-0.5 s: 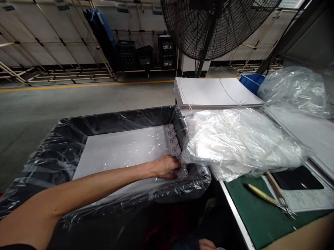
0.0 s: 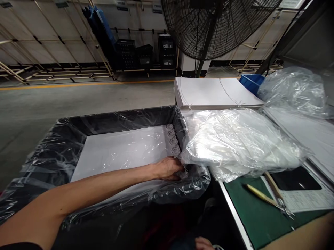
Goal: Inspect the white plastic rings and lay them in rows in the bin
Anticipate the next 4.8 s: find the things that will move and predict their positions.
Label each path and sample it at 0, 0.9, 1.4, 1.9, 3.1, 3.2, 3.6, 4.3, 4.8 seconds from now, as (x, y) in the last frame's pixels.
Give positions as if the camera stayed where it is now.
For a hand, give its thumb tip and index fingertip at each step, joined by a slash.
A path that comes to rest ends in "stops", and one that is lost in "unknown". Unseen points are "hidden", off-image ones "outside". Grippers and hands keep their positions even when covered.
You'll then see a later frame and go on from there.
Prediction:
white plastic ring: (183, 172) (208, 182) hidden hidden hidden hidden hidden hidden hidden
left hand: (178, 180)/(182, 173) outside outside outside outside outside outside outside outside

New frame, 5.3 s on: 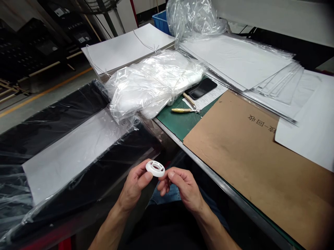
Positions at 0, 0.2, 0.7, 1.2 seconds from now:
white plastic ring with slots: (155, 168) (157, 174) (159, 176) (159, 172)
left hand: (155, 172)/(159, 171) (161, 184)/(158, 165) (159, 180)/(158, 169) (163, 181)/(159, 165)

